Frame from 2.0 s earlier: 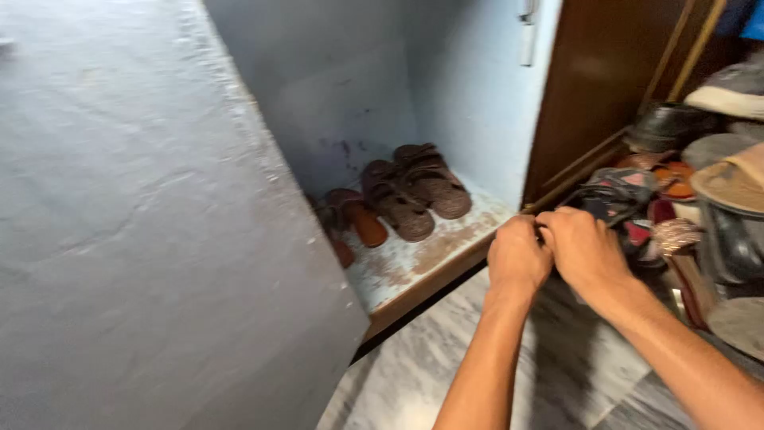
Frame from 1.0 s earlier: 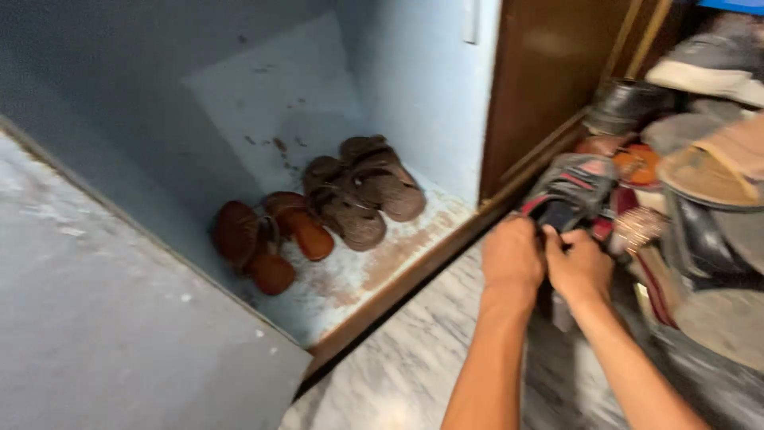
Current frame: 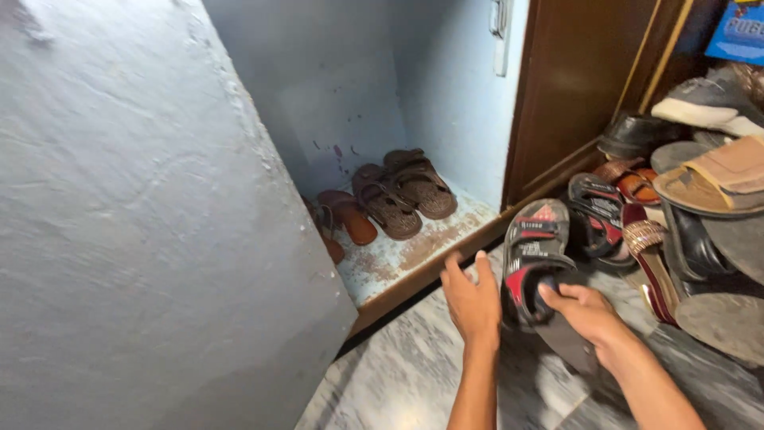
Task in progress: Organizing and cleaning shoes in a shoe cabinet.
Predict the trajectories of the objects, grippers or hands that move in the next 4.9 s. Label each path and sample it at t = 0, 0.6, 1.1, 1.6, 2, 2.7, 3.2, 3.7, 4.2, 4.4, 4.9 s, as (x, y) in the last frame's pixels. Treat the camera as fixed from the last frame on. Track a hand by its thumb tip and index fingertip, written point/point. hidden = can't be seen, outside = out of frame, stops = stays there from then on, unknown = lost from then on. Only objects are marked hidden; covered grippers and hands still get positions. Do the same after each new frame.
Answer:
black and red KITO sandal: (536, 263) (520, 303) (511, 324) (516, 329) (523, 324) (519, 327) (518, 307) (483, 286) (480, 281) (467, 286) (521, 324)
dark grey cleaning cloth: (571, 344) (577, 282) (539, 280) (535, 279) (555, 276) (536, 276) (511, 245) (492, 265) (494, 263) (479, 280) (502, 255)
left hand: (480, 253)/(458, 253) (496, 274)/(510, 282) (497, 286)/(496, 292) (507, 288)/(501, 293) (499, 280)/(513, 279) (486, 271)/(512, 284) (484, 264)/(516, 270) (470, 254)/(478, 241) (467, 249)/(477, 248) (452, 254)/(464, 252) (489, 267)/(517, 291)
right hand: (543, 288)/(556, 292) (571, 232)/(588, 237) (534, 278)/(533, 263) (524, 276)/(521, 263) (544, 268)/(546, 257) (522, 277)/(520, 260) (503, 241)/(505, 229) (486, 271)/(485, 251) (485, 267)/(485, 254) (473, 288)/(476, 273) (494, 256)/(496, 244)

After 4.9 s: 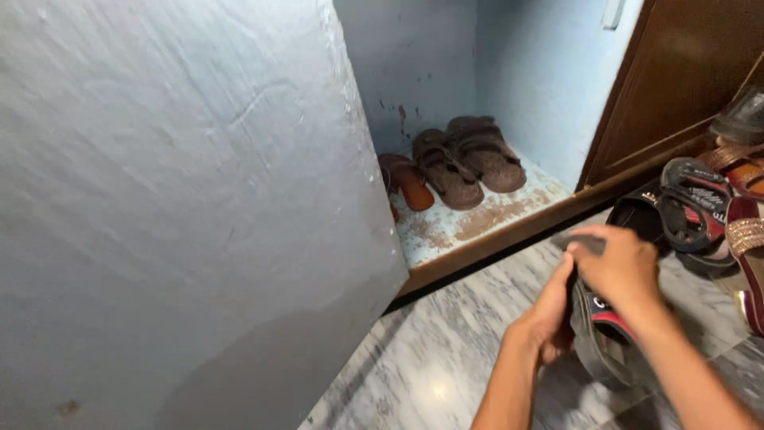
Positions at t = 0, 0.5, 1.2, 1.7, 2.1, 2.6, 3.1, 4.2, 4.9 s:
black and red KITO sandal: (599, 320) (584, 330) (579, 326) (575, 332) (572, 332) (554, 296) (576, 266) (592, 273) (594, 276)
dark grey cleaning cloth: (581, 245) (602, 281) (606, 287) (611, 286) (609, 290) (588, 282) (623, 311) (637, 265) (619, 269)
left hand: (567, 255)/(592, 286) (551, 268)/(576, 285) (577, 271)/(547, 280) (555, 276)/(551, 287) (552, 273)/(539, 286) (522, 247)/(505, 257) (528, 224)/(546, 228) (587, 251)/(550, 244) (560, 249)/(605, 266)
right hand: (573, 245)/(576, 232) (596, 268)/(600, 263) (617, 276)/(621, 276) (620, 277)/(632, 265) (614, 289)/(615, 272) (594, 292)/(592, 268) (623, 299)/(615, 292) (638, 259)/(647, 235) (598, 277)/(611, 251)

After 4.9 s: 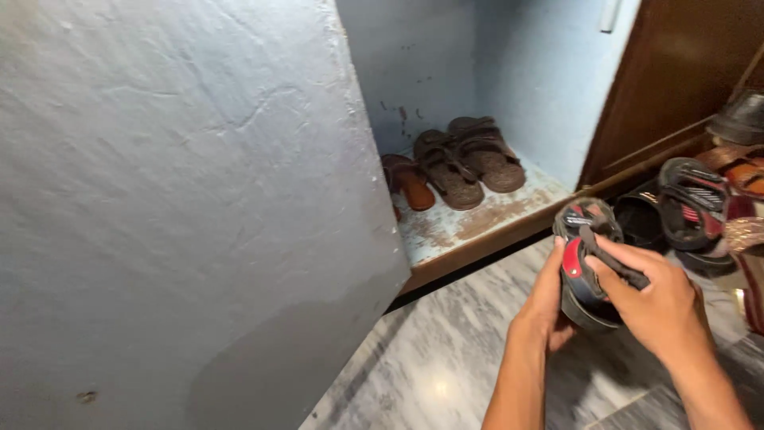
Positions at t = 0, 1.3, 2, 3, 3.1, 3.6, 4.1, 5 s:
black and red KITO sandal: (587, 265) (546, 307) (555, 335) (563, 328) (560, 327) (568, 297) (558, 281) (598, 275)
dark grey cleaning cloth: (611, 258) (565, 254) (577, 277) (591, 288) (593, 288) (598, 260) (619, 273) (640, 268)
left hand: (555, 240)/(598, 256) (526, 281)/(560, 300) (555, 285)/(566, 305) (554, 295)/(556, 270) (550, 288)/(552, 267) (546, 270)/(548, 247) (521, 257)/(501, 241) (607, 250)/(581, 267)
right hand: (591, 266)/(603, 240) (573, 264)/(562, 238) (588, 288)/(583, 268) (582, 292)/(580, 272) (590, 290)/(590, 273) (601, 269)/(610, 255) (596, 266)/(609, 266) (613, 265)/(637, 256)

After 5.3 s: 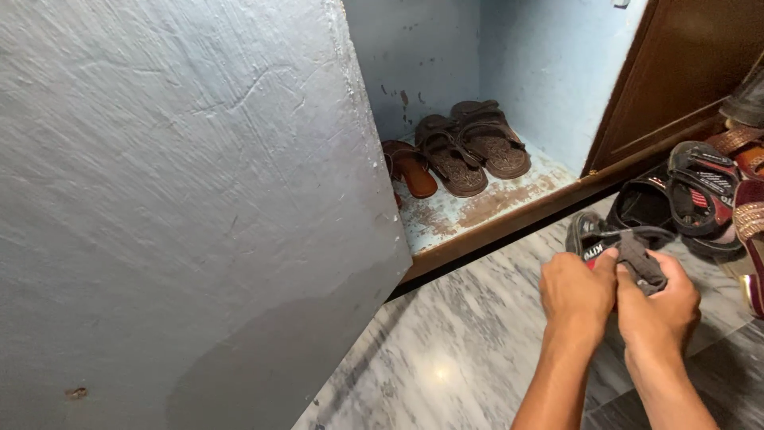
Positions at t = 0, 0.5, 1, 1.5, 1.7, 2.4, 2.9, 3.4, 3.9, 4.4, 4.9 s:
black and red KITO sandal: (594, 251) (570, 262) (582, 270) (561, 262) (563, 255) (545, 246) (537, 238) (553, 254) (561, 251) (550, 220) (589, 266)
dark grey cleaning cloth: (640, 263) (573, 253) (600, 253) (585, 258) (584, 259) (585, 245) (565, 262) (583, 272) (592, 271) (597, 245) (627, 265)
left hand: (614, 253)/(589, 278) (581, 292)/(566, 288) (593, 297)/(588, 291) (574, 288)/(564, 281) (572, 291)/(571, 273) (539, 240)/(563, 240) (495, 226)/(529, 217) (559, 230)/(571, 243) (566, 232)/(581, 234) (579, 235)/(580, 197) (559, 241)/(534, 248)
right hand: (619, 264)/(633, 254) (564, 260)/(573, 247) (590, 263)/(599, 248) (577, 267)/(583, 258) (576, 273)/(581, 262) (577, 250)/(579, 230) (557, 285)/(566, 268) (575, 283)/(583, 252) (579, 284)/(593, 257) (582, 255)/(592, 238) (639, 247)/(628, 240)

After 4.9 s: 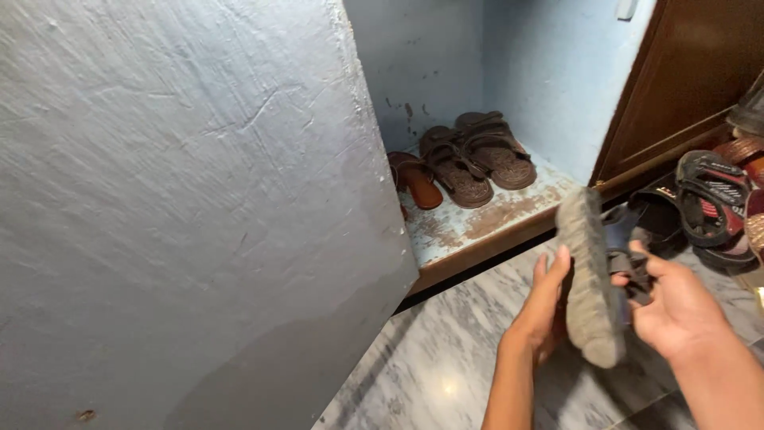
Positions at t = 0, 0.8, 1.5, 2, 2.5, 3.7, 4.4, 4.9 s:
black and red KITO sandal: (593, 275) (556, 288) (552, 307) (558, 277) (543, 268) (595, 293) (557, 280) (560, 276)
dark grey cleaning cloth: (632, 272) (596, 269) (574, 268) (600, 242) (572, 254) (650, 236) (584, 278) (623, 272)
left hand: (563, 251)/(538, 257) (550, 254)/(513, 252) (558, 272)/(539, 265) (562, 246)/(539, 236) (538, 231)/(535, 227) (576, 272)/(585, 282) (514, 261)/(544, 272) (520, 253)/(560, 265)
right hand: (643, 255)/(631, 247) (589, 272)/(588, 253) (558, 279)/(561, 257) (586, 240)/(590, 221) (552, 253)/(561, 234) (634, 208)/(619, 205) (601, 292)/(587, 257) (651, 290)/(628, 252)

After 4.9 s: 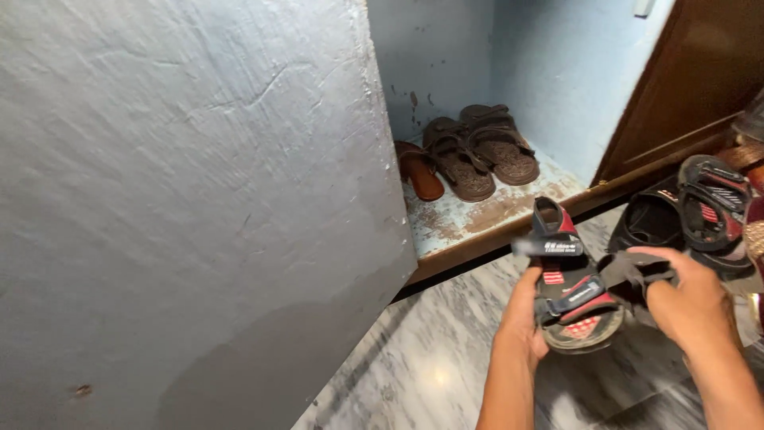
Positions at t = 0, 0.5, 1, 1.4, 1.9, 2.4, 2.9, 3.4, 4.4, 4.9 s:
black and red KITO sandal: (571, 278) (582, 278) (577, 273) (615, 306) (606, 268) (614, 246) (621, 278) (617, 303) (585, 267) (570, 239)
dark grey cleaning cloth: (635, 277) (636, 287) (662, 280) (694, 262) (639, 266) (660, 257) (626, 266) (632, 247) (644, 261) (631, 283)
left hand: (531, 253)/(571, 267) (546, 259)/(567, 265) (473, 257)/(522, 257) (555, 259)/(590, 293) (559, 258)/(593, 267) (598, 253)/(573, 231) (602, 281)/(591, 248) (604, 307)/(594, 270) (541, 258)/(568, 243) (533, 230)/(554, 232)
right hand: (663, 296)/(641, 257) (649, 290)/(629, 284) (665, 290)/(664, 249) (708, 279)/(663, 248) (653, 275)/(631, 243) (674, 274)/(653, 240) (630, 269)/(622, 248) (627, 258)/(627, 234) (636, 258)/(627, 244) (629, 243)/(617, 268)

